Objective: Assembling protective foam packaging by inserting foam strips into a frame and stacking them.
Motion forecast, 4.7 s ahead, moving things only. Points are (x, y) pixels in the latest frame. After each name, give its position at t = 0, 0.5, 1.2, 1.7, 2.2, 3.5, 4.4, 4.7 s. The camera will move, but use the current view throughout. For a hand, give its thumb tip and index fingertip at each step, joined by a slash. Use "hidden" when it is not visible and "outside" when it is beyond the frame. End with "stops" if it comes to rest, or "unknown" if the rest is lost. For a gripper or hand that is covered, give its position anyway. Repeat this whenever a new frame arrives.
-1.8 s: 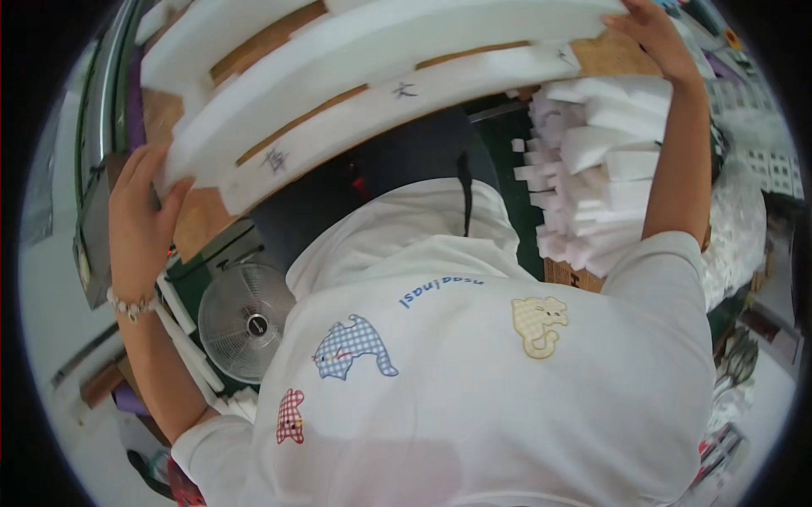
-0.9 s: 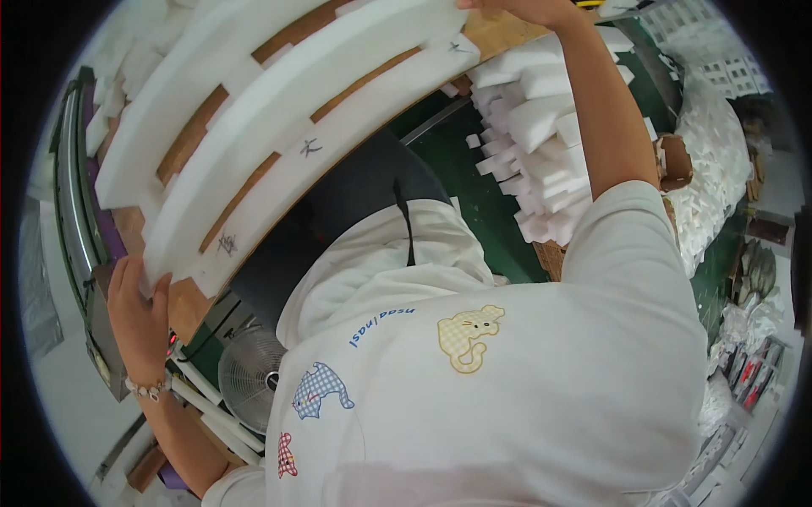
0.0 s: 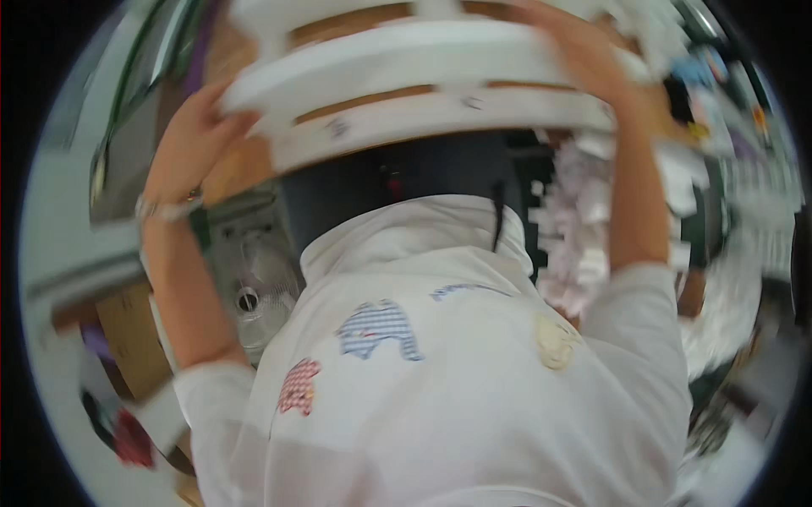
long white foam strip: (425, 53) (442, 53) (435, 57) (427, 65) (423, 77) stops
left hand: (246, 118)/(250, 94) (281, 106)/(271, 89) (311, 60)/(309, 27) (357, 44)/(347, 9) (324, 39)/outside (383, 7)/outside (236, 75)/(211, 46) (202, 141)/(189, 118)
right hand: (544, 35)/(521, 13) (281, 78)/(292, 75) (539, 28)/(539, 15) (456, 18)/outside (524, 20)/outside (410, 17)/outside (632, 49)/(639, 26) outside

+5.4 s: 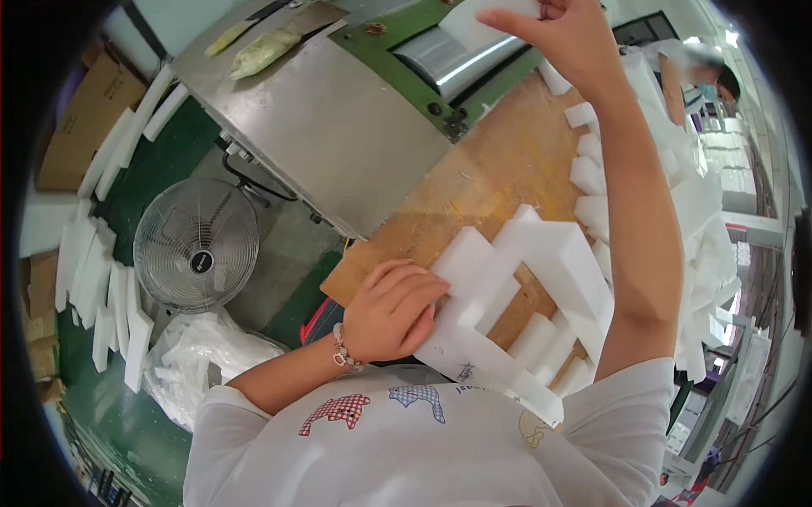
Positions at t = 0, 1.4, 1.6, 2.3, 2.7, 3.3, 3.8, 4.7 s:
short white foam block: (482, 22) (650, 328) (614, 393) (601, 375) (600, 377) (597, 377) stops
left hand: (430, 306)/(445, 287) (647, 352)/(683, 325) (619, 403)/(643, 382) (602, 383)/(620, 373) (598, 381)/(618, 374) (596, 379)/(613, 376) (591, 387)/(609, 385) (530, 346)/(564, 313)
right hand: (526, 41)/(526, 7) (655, 370)/(682, 361) (594, 436)/(602, 436) (570, 406)/(577, 402) (571, 405)/(577, 404) (571, 404)/(578, 403) (566, 409)/(569, 407) (611, 356)/(617, 341)

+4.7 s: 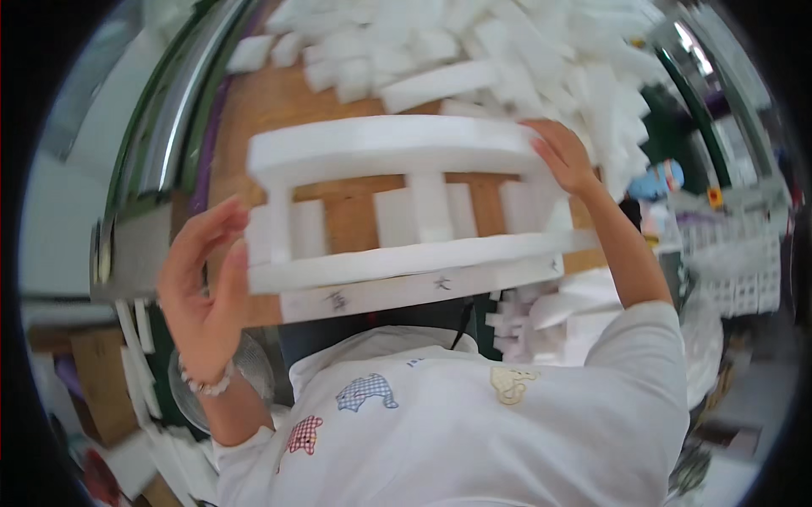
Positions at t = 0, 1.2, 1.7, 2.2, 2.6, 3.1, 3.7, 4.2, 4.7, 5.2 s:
short white foam block: hidden (314, 17) (165, 104) (157, 127) (146, 137) (129, 150) (140, 153) (180, 138) (281, 163) (284, 235)
left hand: (237, 259)/(229, 208) (249, 292)/(244, 283) (258, 293)/(250, 283) (260, 294)/(254, 287) (262, 293)/(257, 286) (262, 292)/(257, 285) (262, 292)/(257, 284) (262, 299)/(255, 289) (328, 302)/(318, 280) (335, 297)/(323, 284)
right hand: (536, 143)/(526, 124) (329, 36)/(305, 25) (161, 88)/(140, 78) (141, 125)/(126, 120) (141, 133)/(128, 125) (132, 142)/(119, 128) (137, 143)/(128, 136) (187, 130)/(165, 118) (285, 150)/(251, 145) (286, 194)/(263, 216)

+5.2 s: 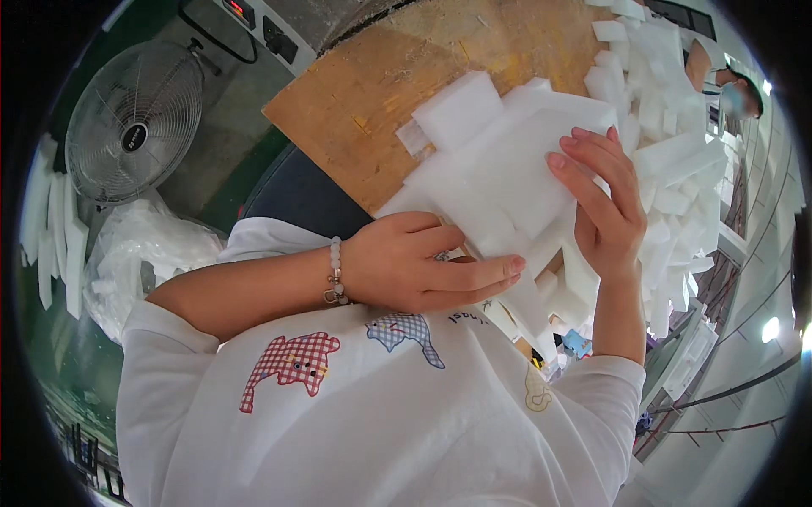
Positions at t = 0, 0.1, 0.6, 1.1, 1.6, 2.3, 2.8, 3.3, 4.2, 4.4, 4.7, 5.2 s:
short white foam block: (527, 184) (526, 183) (521, 186) (522, 191) (517, 194) (473, 160) (422, 119) (399, 126) stops
left hand: (471, 263)/(501, 263) (470, 263)/(501, 267) (478, 271)/(507, 274) (481, 277)/(510, 281) (459, 260)/(497, 233) (451, 187)/(486, 109) (389, 133)/(416, 98) (334, 123)/(396, 72) (349, 104)/(391, 56) (350, 110)/(395, 63) (367, 117)/(409, 72) (398, 123)/(433, 77)
right hand: (578, 183)/(555, 162) (574, 183)/(550, 163) (564, 188)/(545, 170) (566, 197)/(547, 181) (561, 194)/(543, 169) (493, 154)/(490, 130) (458, 110)/(448, 88) (427, 133)/(416, 107) (434, 136)/(418, 99) (432, 134)/(413, 98) (428, 131)/(417, 103) (429, 133)/(421, 103)

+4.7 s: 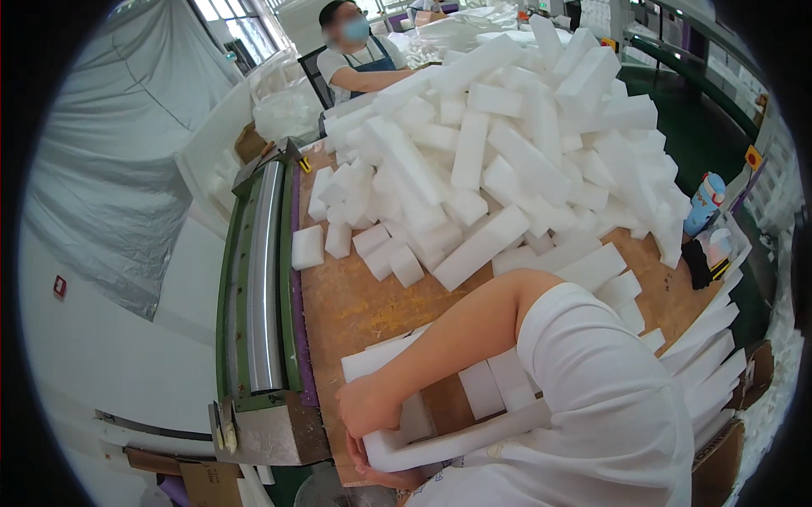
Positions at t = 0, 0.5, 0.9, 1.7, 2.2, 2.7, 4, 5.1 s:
left hand: (362, 457)/(357, 425) (357, 458)/(349, 431) (328, 456)/(302, 447) (331, 450)/(290, 446) (336, 449)/(300, 444) (343, 449)/(311, 442) (319, 455)/(318, 440) (354, 456)/(358, 434)

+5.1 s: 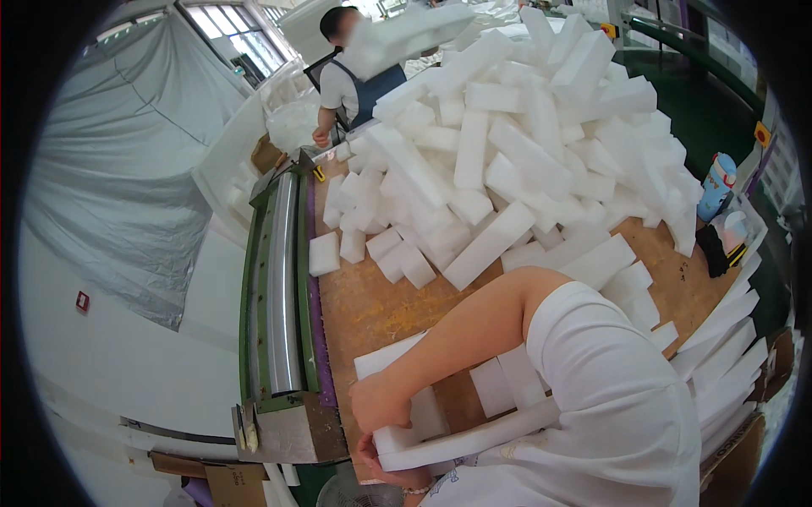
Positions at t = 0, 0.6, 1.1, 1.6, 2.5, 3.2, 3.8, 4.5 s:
long white foam strip: (490, 435) (490, 435) (490, 435) (490, 435) (490, 435) (490, 435) (490, 435) (509, 428)
right hand: (407, 422)/(387, 421) (409, 416)/(393, 417) (411, 414)/(394, 416) (409, 414)/(393, 417) (414, 416)/(397, 418) (410, 406)/(396, 402) (412, 421)/(401, 417) (407, 414)/(393, 414)

